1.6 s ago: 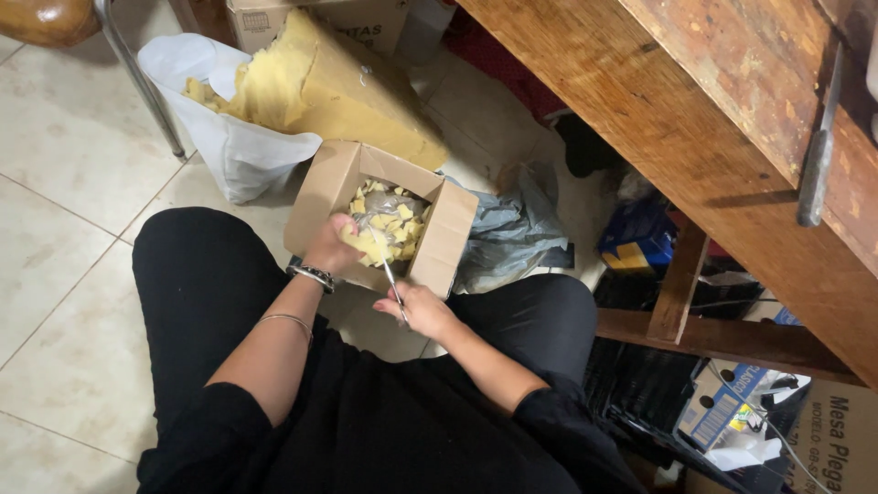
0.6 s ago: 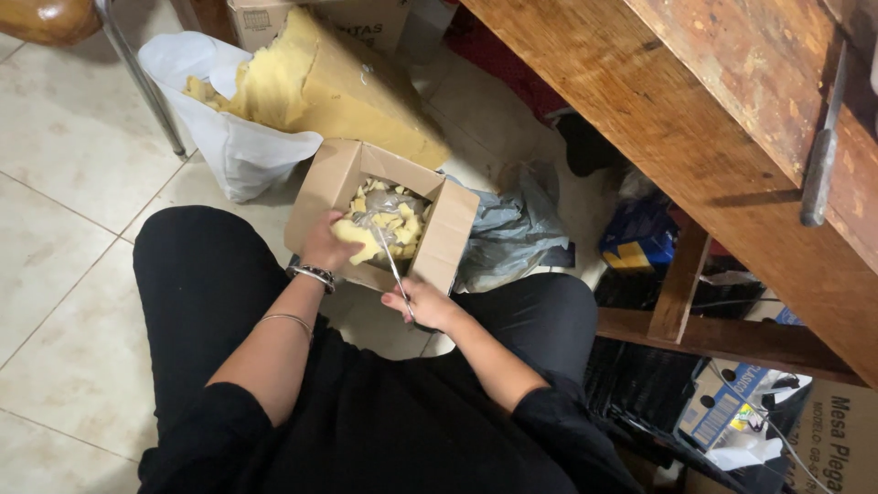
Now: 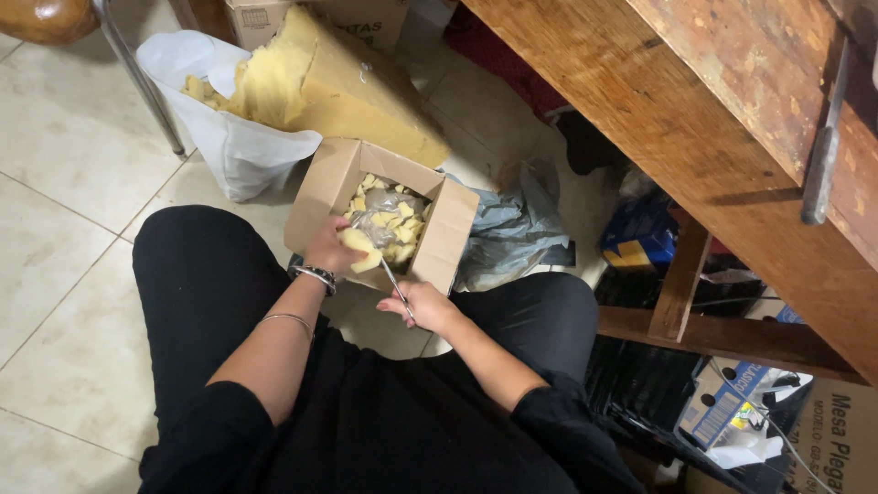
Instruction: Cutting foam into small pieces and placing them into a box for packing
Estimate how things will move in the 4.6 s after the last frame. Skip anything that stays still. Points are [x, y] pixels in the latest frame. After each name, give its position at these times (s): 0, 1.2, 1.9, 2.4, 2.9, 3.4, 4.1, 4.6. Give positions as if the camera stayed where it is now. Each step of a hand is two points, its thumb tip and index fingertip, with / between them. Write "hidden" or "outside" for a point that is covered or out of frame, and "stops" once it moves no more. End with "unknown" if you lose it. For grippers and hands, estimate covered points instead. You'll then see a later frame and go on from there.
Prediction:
left hand: [368, 255]/[347, 224] [363, 255]/[362, 234] [368, 252]/[361, 232] [380, 268]/[373, 248] [368, 262]/[356, 239] [383, 269]/[373, 241] [373, 246]/[376, 221] [369, 250]/[360, 221]

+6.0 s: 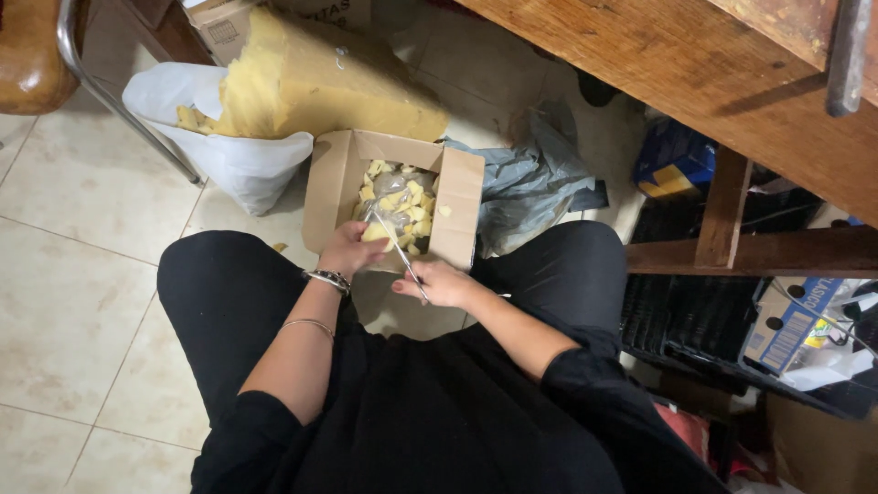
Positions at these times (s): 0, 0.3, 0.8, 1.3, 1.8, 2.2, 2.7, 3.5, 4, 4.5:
left hand: [392, 241]/[371, 229] [383, 237]/[358, 225] [396, 242]/[380, 229] [373, 233]/[363, 218] [386, 242]/[366, 228] [370, 238]/[361, 215] [375, 235]/[350, 221] [360, 234]/[350, 211] [376, 238]/[370, 226] [383, 243]/[377, 229]

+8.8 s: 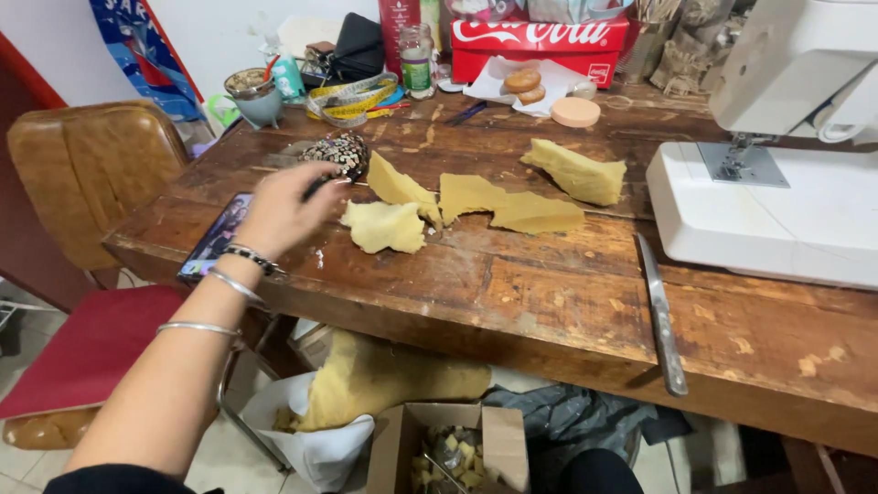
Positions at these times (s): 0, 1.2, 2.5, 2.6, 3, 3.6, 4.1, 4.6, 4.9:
metal scissors: hidden [479, 488] outside outside outside outside outside outside outside
broad pale yellow foam piece: [384, 225] [326, 354] outside outside outside outside outside outside outside
left hand: [334, 185]/[339, 169] [294, 376]/[301, 327] outside/[398, 486] outside/[408, 482] outside/[386, 479] outside/[398, 482] [399, 493]/[379, 478] outside/[415, 482] outside/[404, 471]

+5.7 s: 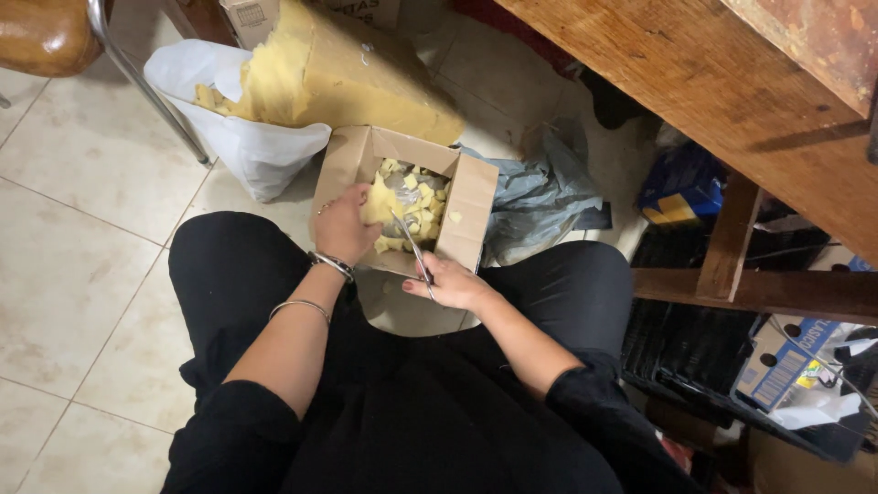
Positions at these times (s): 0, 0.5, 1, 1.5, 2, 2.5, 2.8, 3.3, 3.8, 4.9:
broad pale yellow foam piece: [383, 206] [398, 214] [398, 221] [392, 219] stops
left hand: [379, 225]/[367, 191] [407, 236]/[389, 193] [405, 225]/[389, 198] [395, 223]/[381, 198] [394, 224]/[377, 200] [395, 224]/[379, 199] [395, 225]/[380, 200] [396, 226]/[379, 199] [393, 226]/[379, 201] [389, 225]/[374, 202]

